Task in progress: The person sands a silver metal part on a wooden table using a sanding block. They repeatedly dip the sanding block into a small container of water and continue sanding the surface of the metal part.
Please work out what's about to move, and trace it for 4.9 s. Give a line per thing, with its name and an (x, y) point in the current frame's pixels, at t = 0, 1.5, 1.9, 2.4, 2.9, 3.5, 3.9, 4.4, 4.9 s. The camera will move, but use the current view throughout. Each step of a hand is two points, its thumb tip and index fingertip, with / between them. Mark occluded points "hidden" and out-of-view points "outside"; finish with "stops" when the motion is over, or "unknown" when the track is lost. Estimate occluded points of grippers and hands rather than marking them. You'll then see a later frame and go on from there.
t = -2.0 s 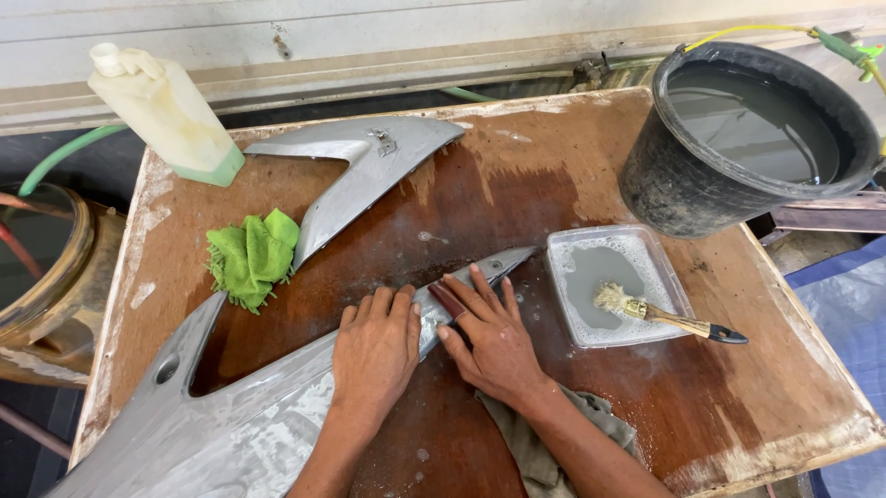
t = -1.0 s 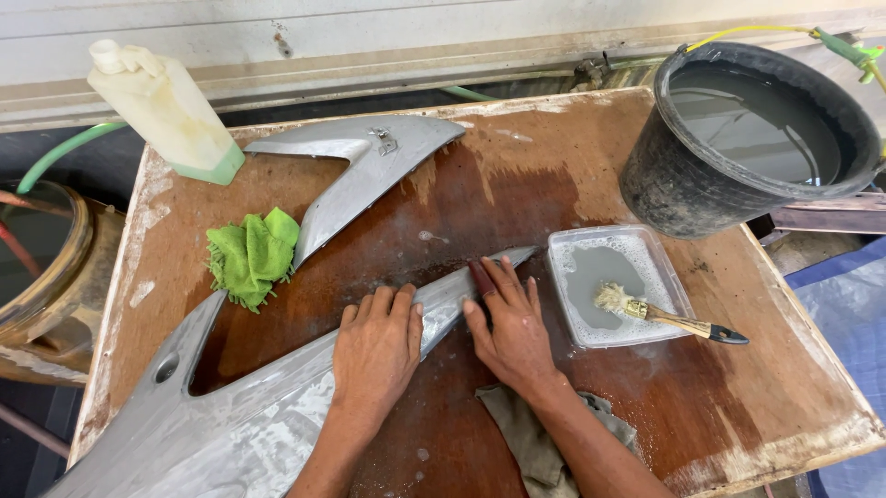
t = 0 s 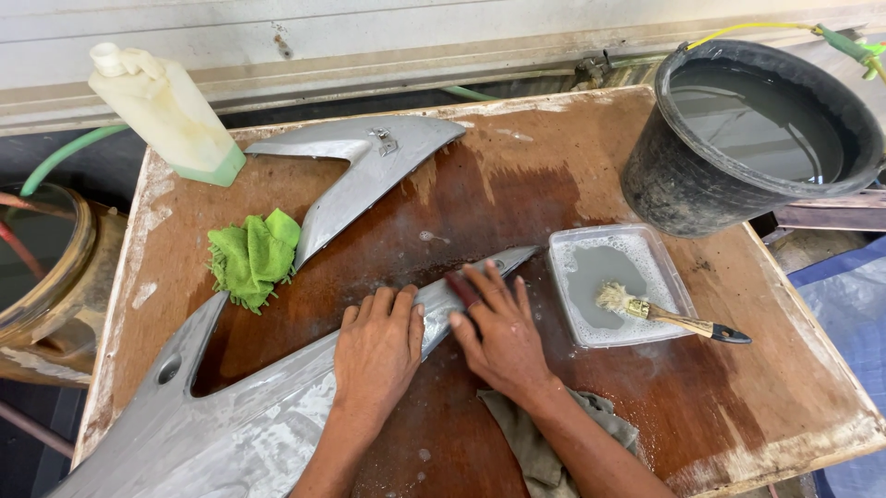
dark red sanding block: (462, 289) (469, 288) (465, 290) (477, 284) (473, 287) (467, 288) (466, 287) (496, 274) (493, 275)
right hand: (454, 317)/(462, 307) (461, 318)/(467, 290) (457, 320)/(464, 293) (469, 307)/(474, 285) (463, 316)/(470, 282) (461, 314)/(464, 289) (458, 317)/(466, 296) (484, 300)/(493, 292) (476, 302)/(487, 280)

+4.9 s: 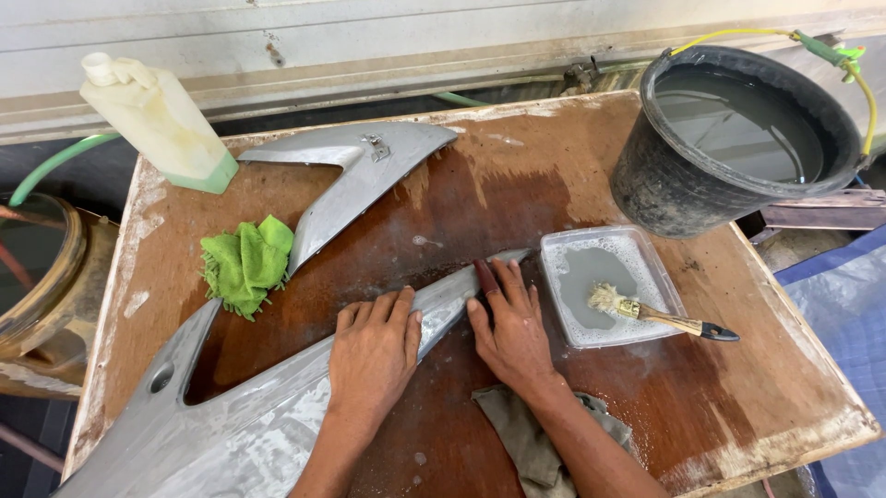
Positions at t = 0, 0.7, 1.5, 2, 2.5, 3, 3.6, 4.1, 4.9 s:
dark red sanding block: (487, 278) (485, 282) (479, 284) (477, 284) (461, 292) (463, 290) (472, 281) (457, 294) (466, 288)
right hand: (471, 304)/(482, 283) (475, 308)/(483, 285) (469, 311)/(478, 291) (465, 312)/(474, 285) (451, 322)/(455, 287) (448, 323)/(457, 292) (459, 309)/(466, 290) (448, 323)/(448, 288) (457, 318)/(463, 283)

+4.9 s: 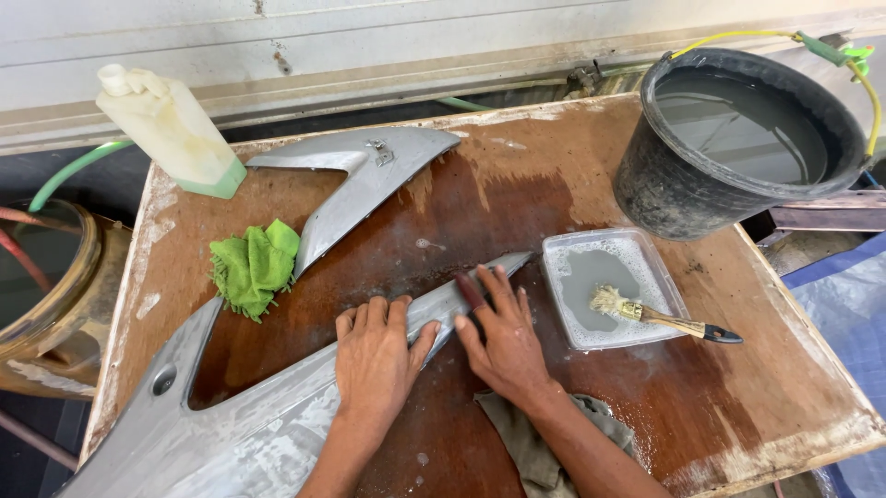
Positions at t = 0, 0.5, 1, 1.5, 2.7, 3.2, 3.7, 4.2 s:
dark red sanding block: (469, 290) (460, 288) (453, 291) (477, 275) (483, 285) (467, 296) (471, 297) (488, 287)
right hand: (460, 321)/(466, 286) (453, 317)/(467, 313) (452, 316)/(444, 288) (477, 292)/(477, 279) (471, 313)/(480, 298) (454, 329)/(463, 287) (460, 330)/(469, 298) (476, 317)/(486, 287)

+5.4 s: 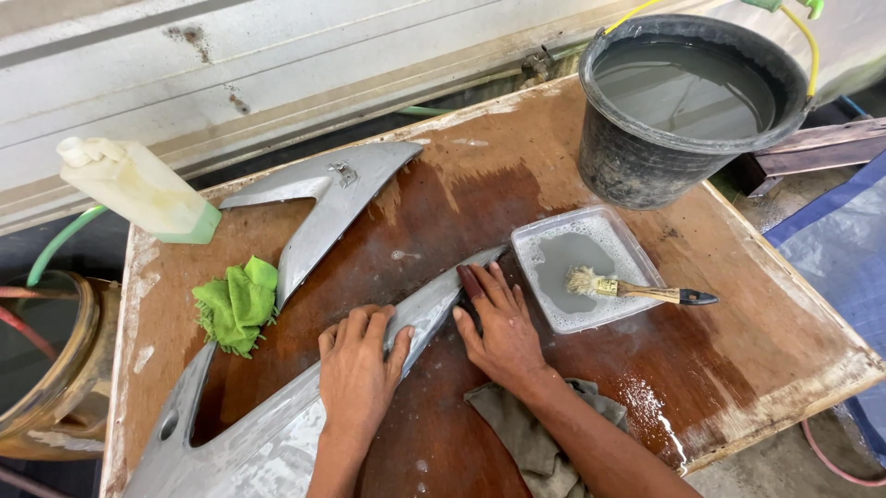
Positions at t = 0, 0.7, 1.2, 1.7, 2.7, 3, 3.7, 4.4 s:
dark red sanding block: (471, 282) (459, 295) (443, 308) (424, 326) (451, 304) (443, 311) (426, 324) (426, 304)
large silver fairing panel: (264, 444) (265, 448) (263, 451) (260, 454) (258, 460) (260, 455) (260, 455) (256, 465)
left hand: (408, 329)/(386, 313) (412, 374)/(384, 305) stops
right hand: (458, 314)/(467, 276) (445, 331)/(457, 281) (435, 345)/(439, 292) (426, 363)/(415, 314) (443, 339)/(447, 290) (436, 348)/(440, 298) (426, 360)/(418, 315) (419, 337)/(420, 292)

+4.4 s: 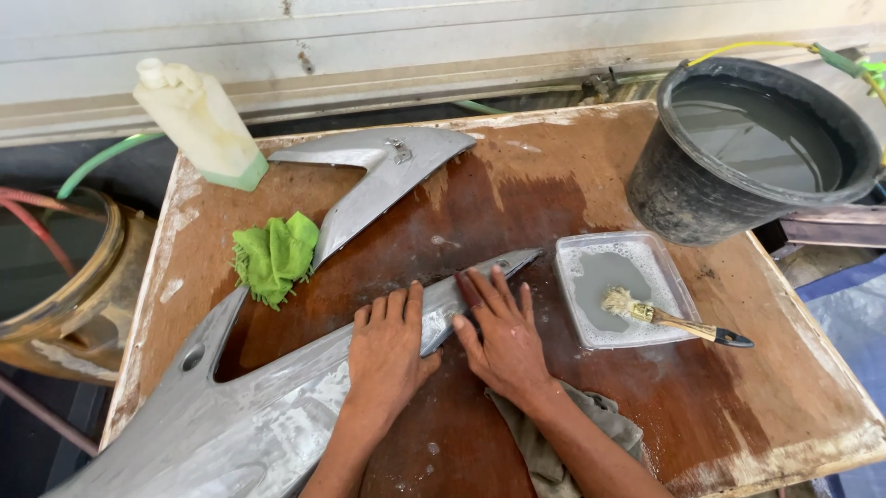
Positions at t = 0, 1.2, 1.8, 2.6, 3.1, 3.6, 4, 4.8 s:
dark red sanding block: (469, 290) (462, 289) (484, 280) (497, 279) (499, 279) (502, 276) (505, 275) (492, 276)
right hand: (457, 320)/(465, 278) (456, 316)/(465, 308) (475, 303)/(482, 290) (485, 302)/(492, 291) (485, 303)/(495, 297) (491, 299)/(497, 297) (493, 299)/(500, 290) (479, 301)/(490, 301)

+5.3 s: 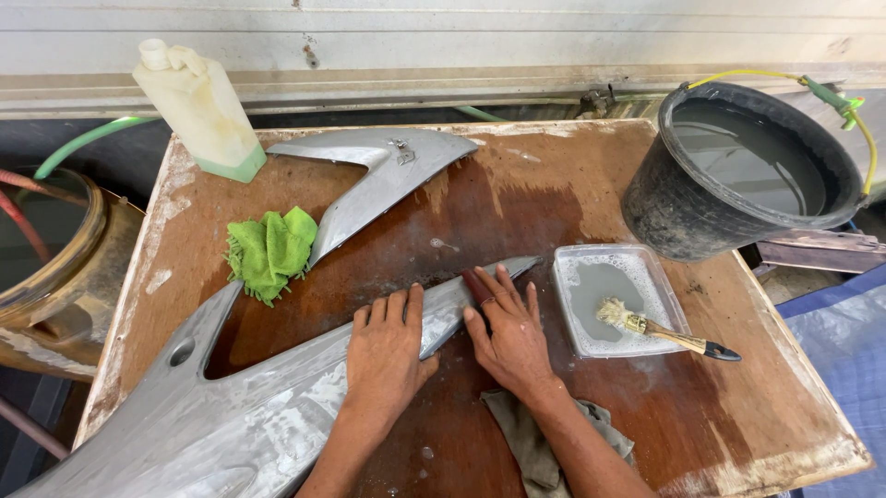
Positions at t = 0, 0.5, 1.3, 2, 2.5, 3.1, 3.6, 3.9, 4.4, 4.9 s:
dark red sanding block: (476, 288) (525, 267) (597, 270) (600, 277) (601, 268) (514, 281) (593, 286) (593, 279) (498, 293) (491, 296)
large silver fairing panel: (264, 409) (267, 406) (289, 394) stops
left hand: (431, 356)/(411, 286) (437, 362)/(416, 288) (517, 325)/(500, 282) (605, 317)/(589, 288) (557, 310)/(547, 277) (497, 322)/(481, 276) (606, 327)/(592, 295) (567, 324)/(554, 288) (452, 330)/(424, 292) (461, 319)/(428, 287)
right hand: (469, 313)/(474, 298) (521, 288)/(515, 268) (601, 297)/(598, 285) (599, 303)/(598, 297) (603, 287)/(608, 295) (517, 299)/(536, 318) (593, 297)/(605, 312) (586, 301)/(598, 318) (487, 321)/(495, 316) (487, 324)/(490, 304)

